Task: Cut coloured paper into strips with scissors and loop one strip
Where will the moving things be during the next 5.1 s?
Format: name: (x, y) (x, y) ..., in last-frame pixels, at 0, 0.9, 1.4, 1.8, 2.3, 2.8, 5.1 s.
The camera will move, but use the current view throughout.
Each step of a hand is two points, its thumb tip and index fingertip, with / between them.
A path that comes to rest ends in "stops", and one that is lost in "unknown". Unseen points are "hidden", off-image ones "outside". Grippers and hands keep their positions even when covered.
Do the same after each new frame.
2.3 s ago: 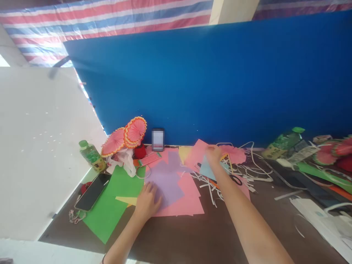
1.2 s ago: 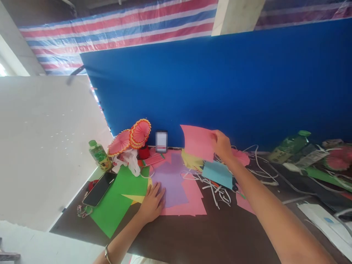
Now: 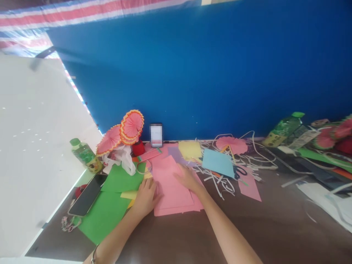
pink paper sheet: (171, 183) (173, 176) (184, 170) (212, 161) (183, 175) (180, 175) (180, 177)
green paper sheet: (123, 179) (120, 181) (123, 179) (174, 189) (164, 178) (165, 173) hidden
left hand: (160, 193)/(159, 184) (140, 188)/(143, 183) (109, 188)/(115, 174) (163, 201)/(171, 199) (154, 188)/(162, 187) (153, 188)/(161, 186) unknown
right hand: (174, 172)/(174, 165) (185, 167)/(186, 165) (200, 162)/(199, 164) (215, 160)/(210, 160) (195, 163)/(195, 165) (194, 164)/(192, 164) (191, 169)/(190, 165)

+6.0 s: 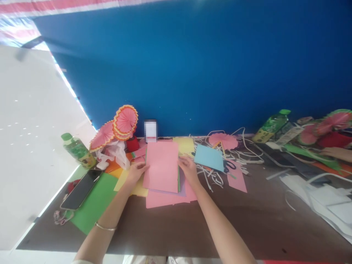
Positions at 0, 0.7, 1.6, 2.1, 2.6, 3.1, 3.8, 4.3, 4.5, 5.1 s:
pink paper sheet: (162, 166) (166, 165) (180, 160) (178, 161) (169, 168) (168, 168) (182, 160) (183, 160) (184, 160) (170, 167)
green paper sheet: (179, 181) (147, 171) (129, 223) stops
purple paper sheet: (180, 192) (180, 192) (165, 185) (164, 183) (157, 184) (154, 174) (162, 181) (162, 180) (161, 179) (142, 153)
left hand: (150, 166)/(150, 165) (144, 164)/(144, 165) (157, 171)/(154, 167) (156, 167)/(155, 168) (160, 169)/(152, 168) (155, 168)/(154, 168) (155, 170)/(154, 167) (157, 173)/(152, 167) (155, 172)/(152, 166) (139, 157)/(138, 153)
right hand: (178, 160)/(179, 158) (182, 159)/(182, 159) (197, 157)/(196, 156) (195, 157)/(193, 156) (182, 161)/(181, 161) (181, 162)/(180, 162) (198, 156)/(197, 155) (199, 156)/(198, 155) (200, 156)/(199, 155) (185, 158)/(184, 158)

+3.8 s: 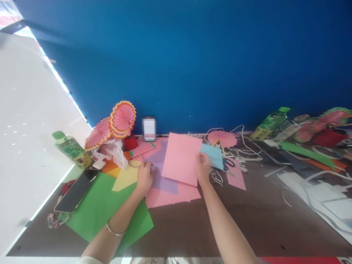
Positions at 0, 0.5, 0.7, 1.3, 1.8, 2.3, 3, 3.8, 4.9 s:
pink paper sheet: (182, 159) (183, 158) (184, 159) (170, 165) (170, 153) (170, 153) (167, 149) (161, 153) (161, 153)
purple paper sheet: (161, 180) (161, 180) (160, 178) (141, 152) (164, 171) (167, 173) (167, 169) (162, 171) (161, 173)
left hand: (154, 168)/(153, 166) (156, 172)/(151, 165) (155, 171)/(151, 165) (138, 156)/(137, 152) (155, 165)/(156, 160) (155, 179)/(160, 171) (147, 168)/(151, 163) (146, 179)/(152, 165) (145, 180)/(150, 172)
right hand: (198, 155)/(197, 154) (200, 154)/(198, 153) (200, 155)/(199, 153) (185, 157)/(184, 156) (171, 170)/(168, 163) (179, 165)/(178, 160) (179, 154)/(178, 151) (171, 172)/(168, 165) (171, 173)/(167, 167)

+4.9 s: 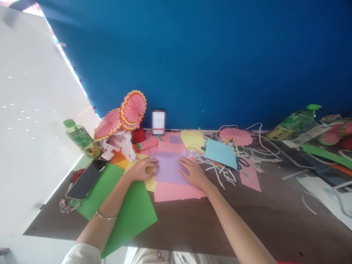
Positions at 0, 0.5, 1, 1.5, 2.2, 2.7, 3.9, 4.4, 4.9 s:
left hand: (154, 174)/(159, 167) (154, 173)/(159, 167) (154, 174)/(159, 167) (158, 175)/(159, 168) (164, 177)/(165, 169) (171, 179)/(174, 171) (165, 173)/(171, 169) (159, 170)/(167, 166) (160, 169)/(167, 166)

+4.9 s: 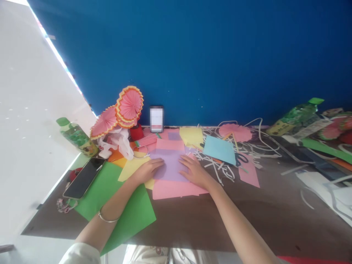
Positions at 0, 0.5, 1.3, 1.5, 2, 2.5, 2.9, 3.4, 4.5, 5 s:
light blue paper: (219, 150) (219, 150) (219, 150) (219, 150) (219, 150) (220, 146) (224, 144) (221, 142) stops
black and orange utility knife: hidden hidden hidden hidden hidden hidden (221, 151) (221, 151) (215, 147) (200, 144)
left hand: (158, 167)/(165, 164) (158, 167)/(166, 164) (162, 168)/(168, 165) (171, 168)/(170, 165) (177, 169)/(176, 158) (181, 171)/(178, 159) stops

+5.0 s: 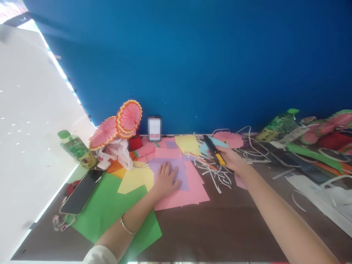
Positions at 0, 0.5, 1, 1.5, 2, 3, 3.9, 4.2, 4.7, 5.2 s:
black and orange utility knife: (198, 154) (181, 152) (164, 151) (162, 151) (161, 151) (161, 151) (162, 151) (163, 151) (166, 151) (169, 150)

